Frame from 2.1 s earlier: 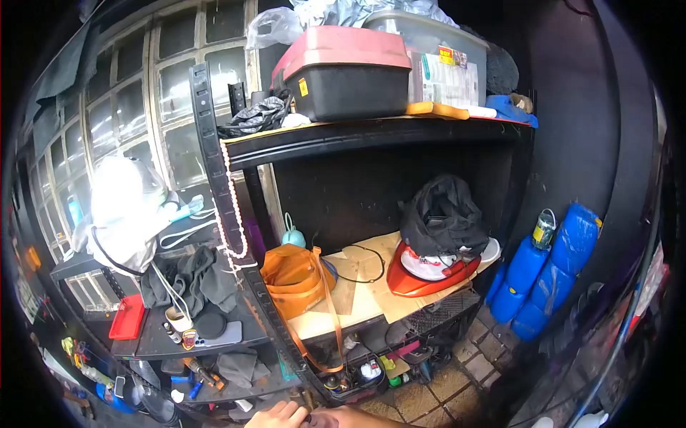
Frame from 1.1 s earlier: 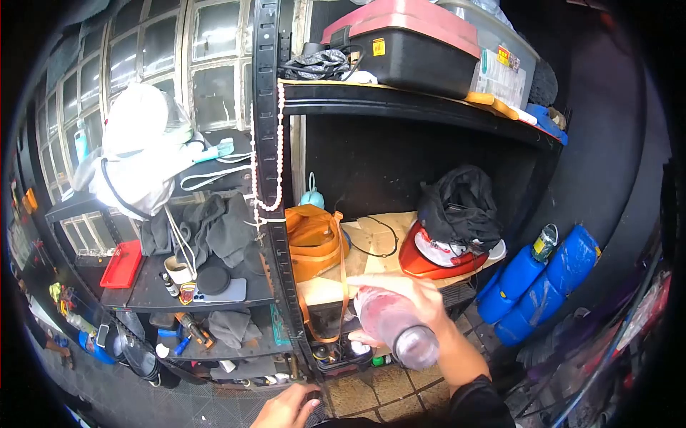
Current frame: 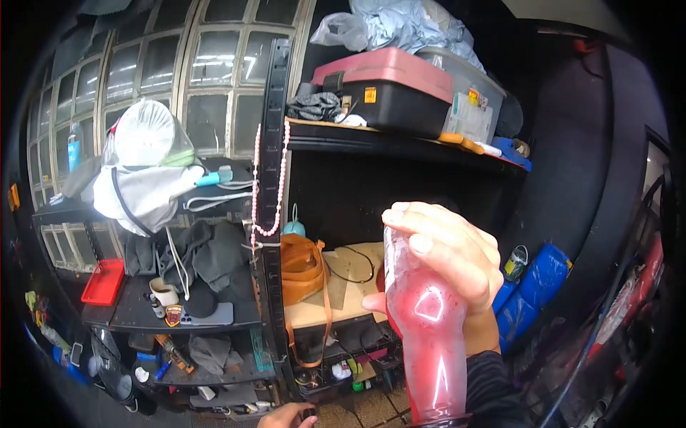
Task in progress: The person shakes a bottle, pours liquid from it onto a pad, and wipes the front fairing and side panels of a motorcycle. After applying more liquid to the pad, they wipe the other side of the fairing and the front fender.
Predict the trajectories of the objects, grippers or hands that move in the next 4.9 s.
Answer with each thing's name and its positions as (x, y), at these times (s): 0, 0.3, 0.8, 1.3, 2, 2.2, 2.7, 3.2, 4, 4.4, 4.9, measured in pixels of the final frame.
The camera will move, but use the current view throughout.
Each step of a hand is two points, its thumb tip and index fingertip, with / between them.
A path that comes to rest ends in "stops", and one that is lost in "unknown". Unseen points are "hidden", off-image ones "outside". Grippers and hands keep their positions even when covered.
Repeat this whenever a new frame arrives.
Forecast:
clear plastic bottle of red liquid: (426, 316) (432, 312) (392, 342) (325, 389) (323, 392) (323, 385) (320, 398) (317, 406) (266, 414) (344, 274) (334, 235)
black bottle cap: (309, 413) (306, 411) (294, 394) (311, 373) (312, 376) (308, 378) (304, 384) (295, 393) (332, 283) (349, 232) (337, 217)
left hand: (315, 420)/(311, 407) (314, 418)/(310, 407) (298, 410)/(291, 393) (311, 392)/(303, 373) (309, 398)/(310, 385) (311, 398)/(310, 381) (306, 402)/(298, 385) (297, 403)/(288, 395) (242, 420)/(245, 406) outside/(247, 427) outside
right hand: (384, 270)/(409, 239) (383, 276)/(420, 236) (356, 345)/(370, 295) (323, 409)/(317, 377) (321, 409)/(317, 382) unknown

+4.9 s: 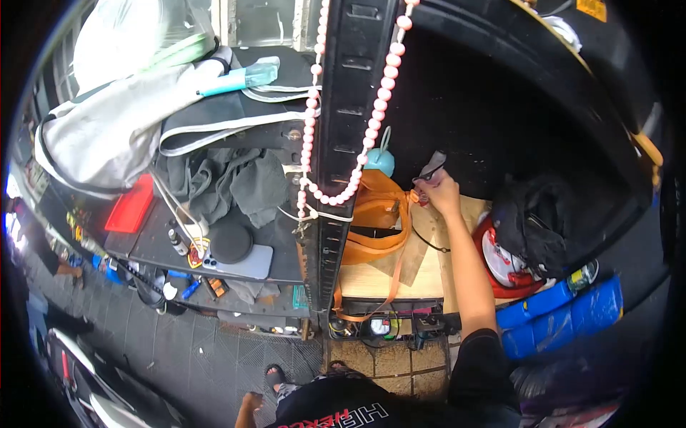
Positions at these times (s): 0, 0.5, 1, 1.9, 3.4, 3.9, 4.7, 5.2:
round black foam pad: (230, 242) (230, 242) (230, 242) (230, 242) (180, 351) (200, 332) (221, 320) (153, 316)
small dark bottle with white label: (178, 242) (178, 242) (178, 242) (178, 242) (178, 242) (178, 242) (150, 305) (121, 359)
left hand: (267, 397)/(264, 398) (282, 391)/(280, 390) (271, 374)/(271, 376) (234, 400)/(237, 402) (170, 350)/(170, 343) (165, 308)/(159, 298) (154, 310)/(144, 296) (125, 365)/(117, 353)
right hand: (416, 182)/(430, 178) (439, 205)/(463, 182) (355, 383)/(360, 386) (214, 254)/(230, 208) (175, 351)/(174, 344) (195, 331)/(196, 319) (203, 330)/(192, 313) (122, 326)/(123, 316)

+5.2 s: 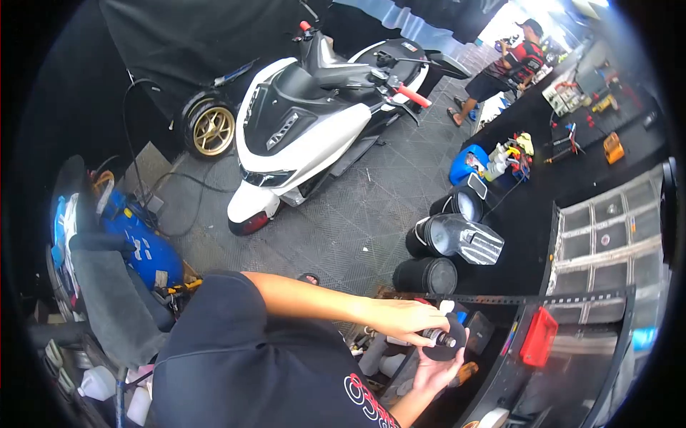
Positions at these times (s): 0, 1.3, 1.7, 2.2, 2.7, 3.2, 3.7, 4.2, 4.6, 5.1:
round black foam pad: (445, 338) (402, 200) (314, 281) (363, 229) (270, 283) (275, 304) (282, 328) (413, 329) (451, 333) (453, 308)
small dark bottle with white label: (436, 337) (341, 281) (352, 336) (315, 365) (181, 358) (144, 354) (180, 335) (378, 327) (459, 326) (483, 288)
left hand: (429, 347)/(444, 330) (345, 295)/(346, 266) (355, 344)/(351, 321) (319, 372)/(311, 351) (193, 365)/(174, 345) (157, 360)/(138, 341) (195, 346)/(178, 322) (362, 337)/(378, 315) (445, 331)/(466, 314) (467, 288)/(488, 282)
right hand: (463, 348)/(467, 329) (394, 206)/(408, 158) (317, 274)/(318, 241) (360, 212)/(374, 177) (268, 253)/(275, 253) (213, 337)/(199, 316) (288, 314)/(273, 303) (448, 332)/(423, 304) (479, 337)/(466, 312) (484, 313)/(473, 292)

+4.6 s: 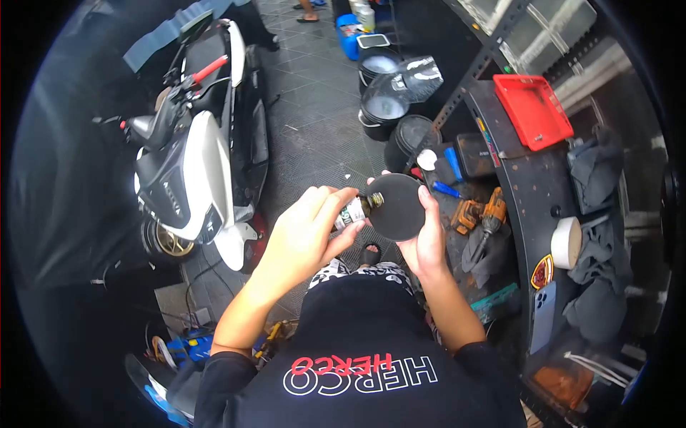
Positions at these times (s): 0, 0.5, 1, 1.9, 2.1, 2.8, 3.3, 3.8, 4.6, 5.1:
round black foam pad: (397, 207) (378, 171) (387, 175) (439, 200) (440, 204) (473, 220) (482, 261) (456, 237) (194, 250) (201, 232)
small dark bottle with white label: (357, 210) (355, 142) (378, 128) (449, 167) (455, 176) (472, 162) (549, 182) (543, 185) hidden hidden
left hand: (355, 225)/(352, 191) (343, 160)/(358, 130) (361, 142)/(383, 122) (423, 173)/(448, 156) (431, 181)/(454, 166) (462, 175)/(470, 145) (543, 192)/(550, 170) (463, 164)/(461, 144) (199, 268)/(207, 278) (183, 248)/(184, 257)
right hand: (426, 185)/(386, 174) (409, 154)/(379, 145) (425, 170)/(392, 153) (470, 197)/(442, 177) (470, 201)/(443, 183) (505, 224)/(474, 193) (511, 266)/(484, 235) (486, 234)/(454, 208) (198, 232)/(184, 235) (200, 224)/(200, 216)

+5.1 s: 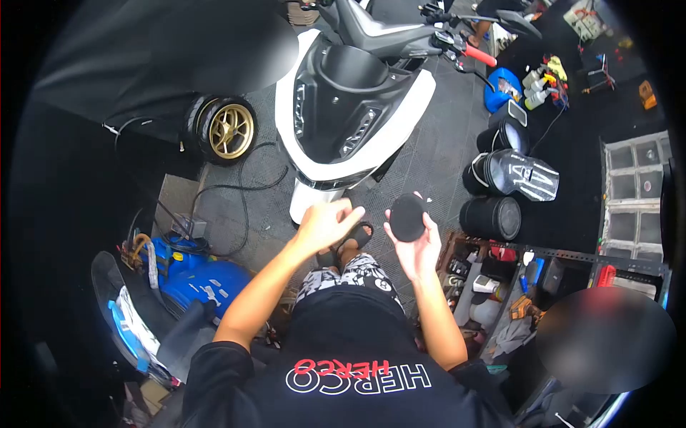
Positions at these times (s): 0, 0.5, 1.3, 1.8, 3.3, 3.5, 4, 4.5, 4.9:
round black foam pad: (407, 217) (398, 185) (427, 138) (452, 114) (431, 76) (406, 114) (438, 88) (416, 130) (416, 133)
left hand: (359, 211)/(346, 220) (363, 51)/(360, 47) (378, 32)/(379, 37) (375, 33)/(375, 39) (374, 34)/(371, 42) (376, 34)/(373, 41) (376, 32)/(372, 41) (369, 28)/(362, 37) (367, 28)/(360, 38)
right hand: (426, 214)/(412, 196) (398, 184)/(402, 176) (417, 141)/(433, 134) (455, 115)/(457, 110) (417, 80)/(422, 73) (394, 119)/(405, 107) (433, 90)/(436, 84) (414, 130)/(418, 125) (406, 139)/(419, 130)

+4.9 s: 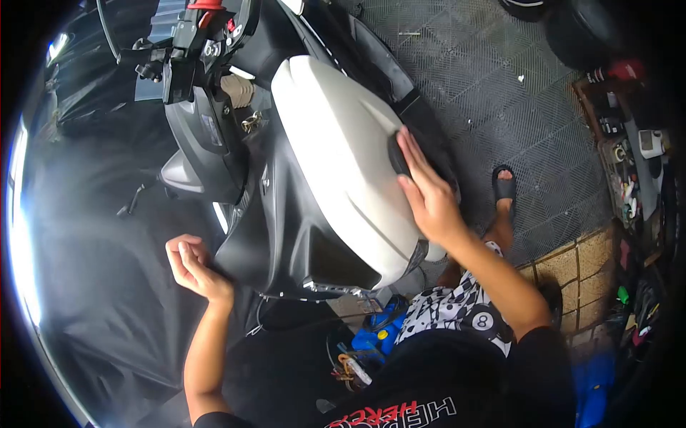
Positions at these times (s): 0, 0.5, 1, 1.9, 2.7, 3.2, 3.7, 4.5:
round black foam pad: (399, 153) (354, 85) (343, 71) (419, 180) (436, 158) (437, 153) (369, 124) (448, 169)
left hand: (177, 241)/(196, 242) (176, 239)/(193, 242) (177, 237)/(194, 238) (179, 237)/(195, 237) (180, 239)/(200, 238) (171, 242)/(186, 240) (170, 244)/(178, 249) (183, 254)/(183, 249)
right hand: (399, 184)/(395, 146) (355, 88)/(355, 74) (353, 86)/(349, 70) (419, 194)/(422, 170) (438, 162)/(435, 144) (436, 158)/(433, 144) (385, 130)/(381, 117) (441, 188)/(447, 168)

